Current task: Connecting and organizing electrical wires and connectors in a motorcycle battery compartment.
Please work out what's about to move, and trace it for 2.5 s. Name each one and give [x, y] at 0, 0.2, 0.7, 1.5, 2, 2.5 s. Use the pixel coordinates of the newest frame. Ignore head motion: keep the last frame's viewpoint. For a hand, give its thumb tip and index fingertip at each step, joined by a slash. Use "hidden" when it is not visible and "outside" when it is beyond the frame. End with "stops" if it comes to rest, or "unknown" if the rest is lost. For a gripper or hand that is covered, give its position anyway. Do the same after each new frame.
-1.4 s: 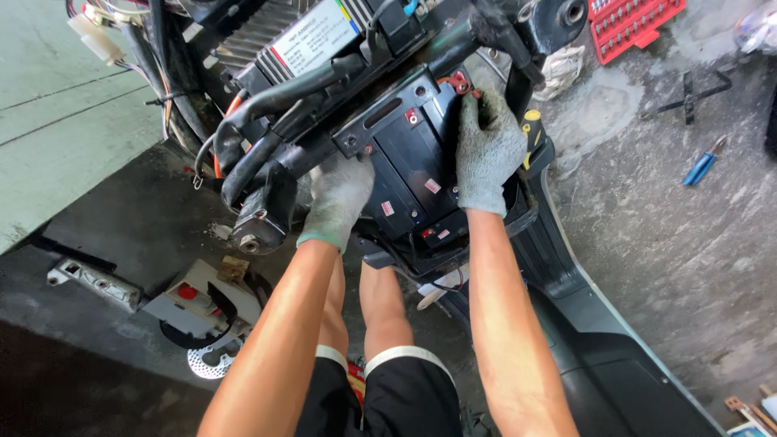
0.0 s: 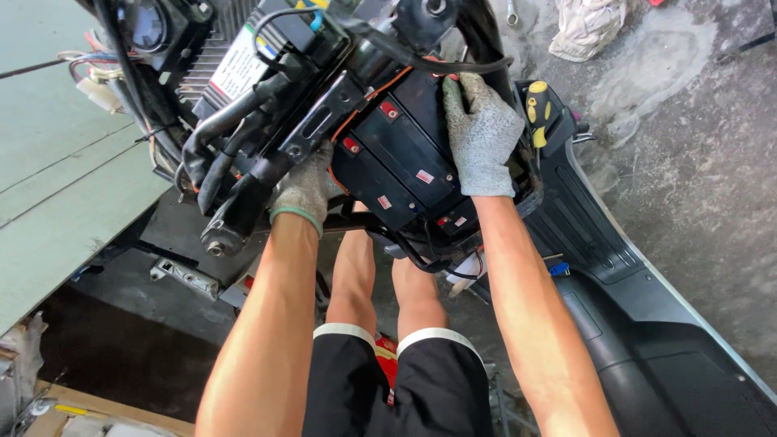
orange wire with red terminal cap: [370, 96] [371, 99] [372, 95] [411, 73] [426, 61] [402, 66]
left hand: [330, 150]/[332, 157] [345, 190]/[333, 145] [325, 148]/[338, 161] [328, 143]/[340, 169] [336, 146]/[334, 156] [342, 189]/[320, 164]
right hand: [447, 82]/[457, 73] [445, 86]/[454, 77] [447, 82]/[456, 75] [450, 95]/[463, 84] [442, 98]/[453, 80] [502, 149]/[537, 119]

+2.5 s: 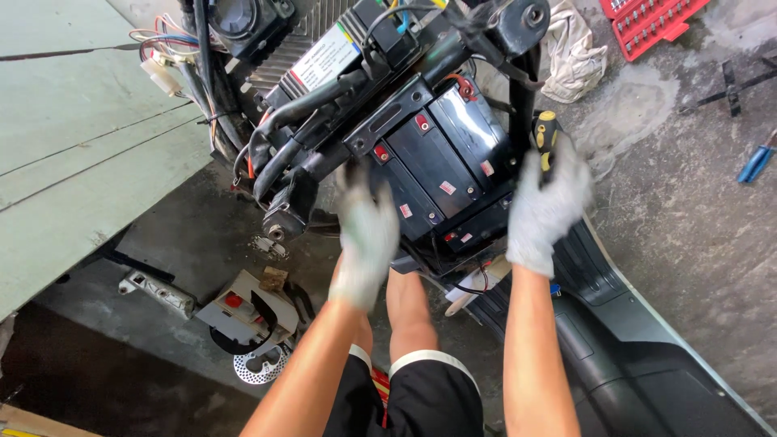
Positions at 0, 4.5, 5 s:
left hand: [383, 183]/[364, 160] [292, 259]/[299, 266] [298, 266]/[299, 270]

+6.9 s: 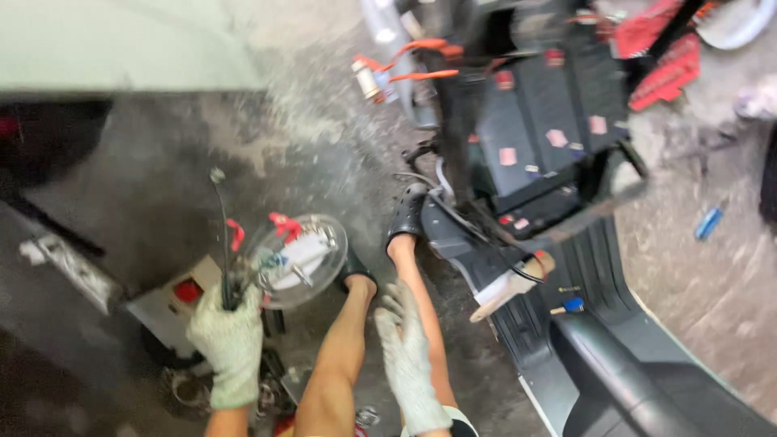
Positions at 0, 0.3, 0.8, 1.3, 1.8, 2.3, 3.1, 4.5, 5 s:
clear oval plastic lid holding screws and a T-wrench: [297, 259] [358, 312] [453, 313] [471, 276] [495, 210] [493, 168] [448, 207] stops
bunch of black jumper cables with red caps: [237, 261] [317, 302] [403, 321] [412, 290] [400, 301] [356, 318] [372, 308] [305, 294] [290, 333]
wooden-handled brush with white paper: [512, 285] [512, 285] [512, 285] [512, 285] [512, 285] [512, 285] [512, 285] [534, 363] [559, 361]
long brass-coloured bolt: [568, 289] [568, 289] [568, 289] [568, 289] [568, 289] [568, 289] hidden [554, 309] hidden
left hand: [251, 280]/[239, 282] [319, 337]/[308, 320] [403, 351]/[397, 331] [413, 325]/[410, 306] [404, 326]/[398, 309] [358, 350]/[353, 335] [375, 341]/[375, 328] [386, 303]/[381, 296] unknown
right hand: [382, 312]/[403, 283] [413, 331]/[415, 306] [507, 321]/[500, 306] [524, 271]/[517, 262] [544, 211]/[537, 207] [532, 167]/[527, 166] [617, 295]/[596, 306] [535, 308]/[537, 317] [574, 324]/[560, 327]

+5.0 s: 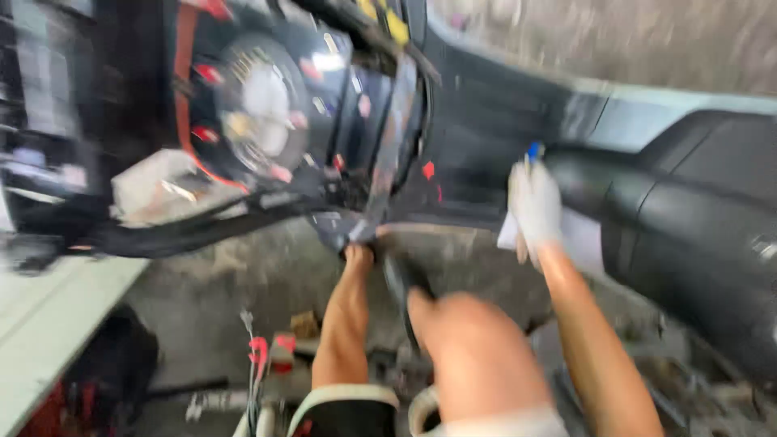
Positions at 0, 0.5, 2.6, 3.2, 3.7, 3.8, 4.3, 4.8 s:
bunch of black jumper cables with red caps: [299, 401] [330, 416] hidden [269, 359] [336, 258] [337, 254] [352, 239] [390, 77]
right hand: [516, 172]/[513, 184] outside [308, 212]/[300, 203] [321, 194]/[323, 196] [354, 146]/[343, 144] [365, 146]/[353, 144] [387, 125]/[372, 113] outside

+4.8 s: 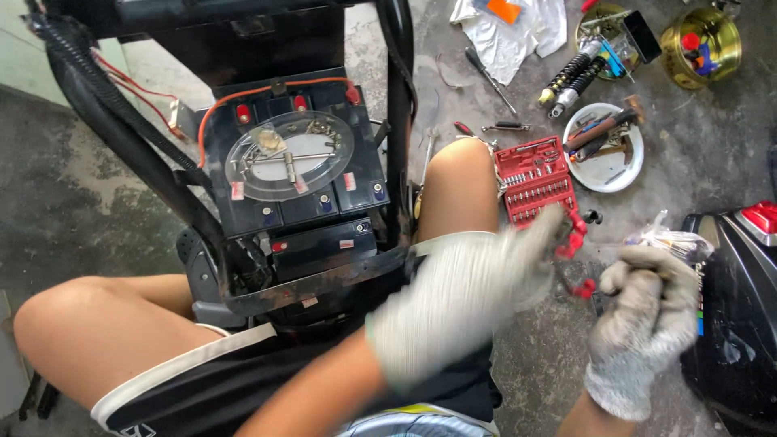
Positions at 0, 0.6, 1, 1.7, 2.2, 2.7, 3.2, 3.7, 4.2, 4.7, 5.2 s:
orange wire with red terminal cap: [249, 91] [249, 91] [249, 91] [249, 91] [249, 91] [249, 91] [249, 91] [249, 91] [249, 91] [249, 91] [240, 110]
bunch of black jumper cables with red caps: [565, 249] [561, 217] [538, 191] [505, 214] stops
long brass-coloured bolt: hidden hidden hidden [302, 285] [240, 253] [246, 254] [230, 237] [252, 247] [285, 242] [302, 228] [286, 97]
small silver washer: hidden hidden hidden hidden hidden hidden [247, 173] [289, 231] [316, 235] hidden hidden
left hand: [521, 274]/[550, 217] [553, 198]/[567, 192] [496, 196]/[515, 167] [301, 300]/[309, 290] [230, 272]/[242, 258] [235, 273]/[246, 257] [223, 262]/[227, 238] [249, 268]/[233, 241] [276, 260]/[276, 240] [282, 237]/[311, 244] [269, 94]/[286, 102]
right hand: [641, 269]/[630, 255] [546, 224]/[561, 184] [581, 214]/[582, 194] [316, 282]/[305, 259] [296, 142]/[291, 124] [282, 146]/[273, 129] [253, 181]/[256, 177] [290, 238]/[304, 216] [316, 251]/[325, 228] [317, 238]/[312, 202] [338, 124]/[346, 114]

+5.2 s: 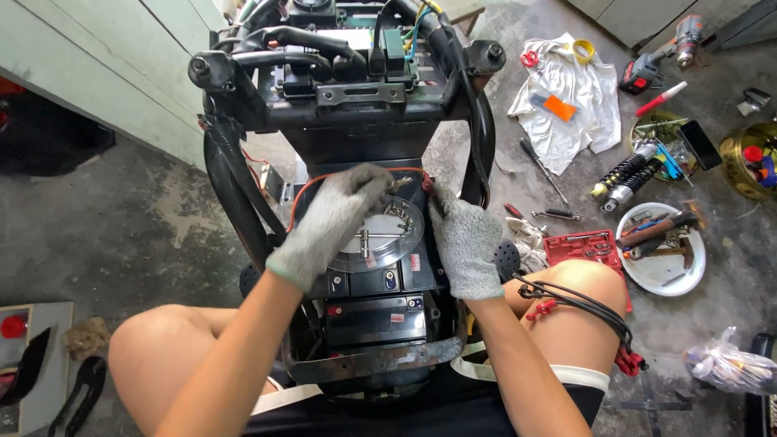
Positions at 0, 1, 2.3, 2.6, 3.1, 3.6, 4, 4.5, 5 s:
orange wire with red terminal cap: [334, 175] [331, 171] [316, 177] [310, 184] hidden hidden hidden hidden hidden
left hand: [386, 181]/[395, 186] [402, 177]/[402, 169] [439, 167]/[443, 166] [439, 167]/[453, 165] [429, 172]/[427, 166] [430, 187]/[424, 166] [433, 177]/[437, 171] [427, 184]/[437, 160] [436, 190]/[437, 169]
right hand: [429, 203]/[436, 193] [426, 200]/[431, 192] [427, 193]/[442, 172] [429, 187]/[441, 175] [430, 187]/[438, 183] [425, 197]/[445, 206] [426, 195]/[439, 196] [426, 200]/[442, 201] [428, 204]/[448, 210]

